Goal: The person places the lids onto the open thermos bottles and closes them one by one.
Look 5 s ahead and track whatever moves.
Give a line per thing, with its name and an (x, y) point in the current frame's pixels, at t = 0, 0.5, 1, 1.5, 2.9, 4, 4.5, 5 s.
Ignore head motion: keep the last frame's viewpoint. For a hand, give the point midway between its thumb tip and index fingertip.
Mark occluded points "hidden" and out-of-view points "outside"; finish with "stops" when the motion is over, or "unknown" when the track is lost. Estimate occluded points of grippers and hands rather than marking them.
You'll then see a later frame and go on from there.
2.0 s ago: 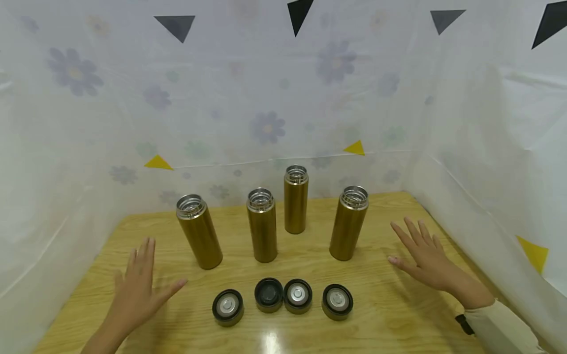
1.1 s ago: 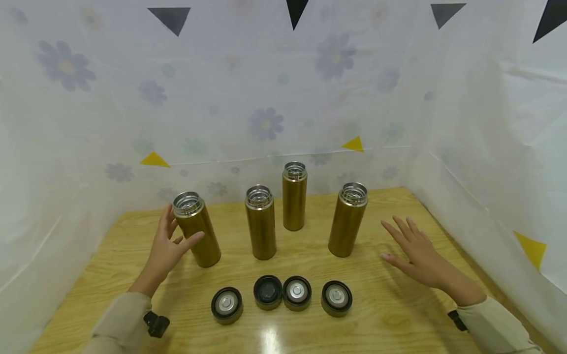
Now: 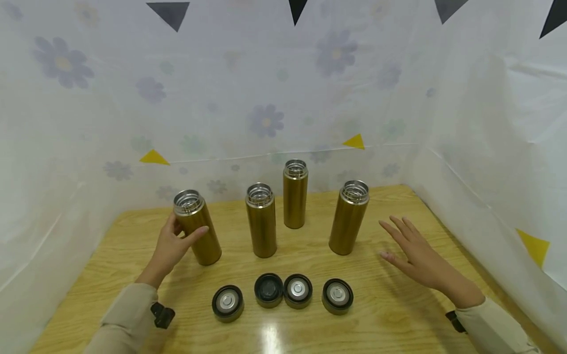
gold thermos lid: (228, 303) (228, 303) (228, 303) (228, 303) (228, 303) (224, 303) (223, 300) (222, 288)
right hand: (384, 237) (374, 238) (327, 247) (279, 264) (221, 311) (225, 307) (223, 301) (221, 288)

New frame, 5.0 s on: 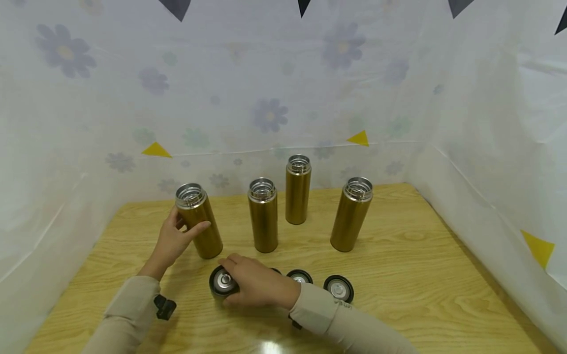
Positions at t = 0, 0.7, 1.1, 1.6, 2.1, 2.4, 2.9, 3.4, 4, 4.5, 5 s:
gold thermos lid: (223, 282) (222, 261) (223, 249) (227, 238) (227, 230) (230, 225) (224, 216) (224, 206) (215, 193) (209, 188) (203, 185)
right hand: (222, 282) (220, 260) (223, 249) (228, 237) (228, 228) (229, 224) (228, 210) (227, 195) (217, 184) (205, 181) (199, 181)

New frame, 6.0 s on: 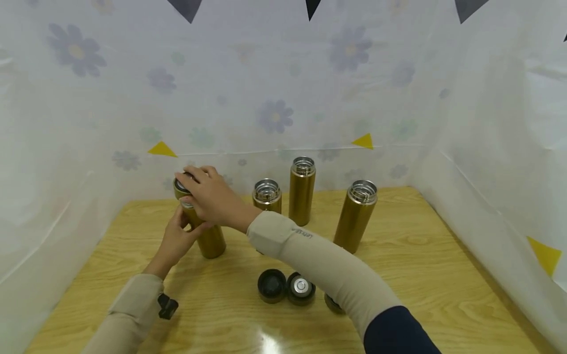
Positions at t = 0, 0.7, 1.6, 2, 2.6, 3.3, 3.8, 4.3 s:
right hand: (179, 187) (181, 192) (187, 184) (190, 188) (190, 188) (185, 185) (191, 191) (189, 190)

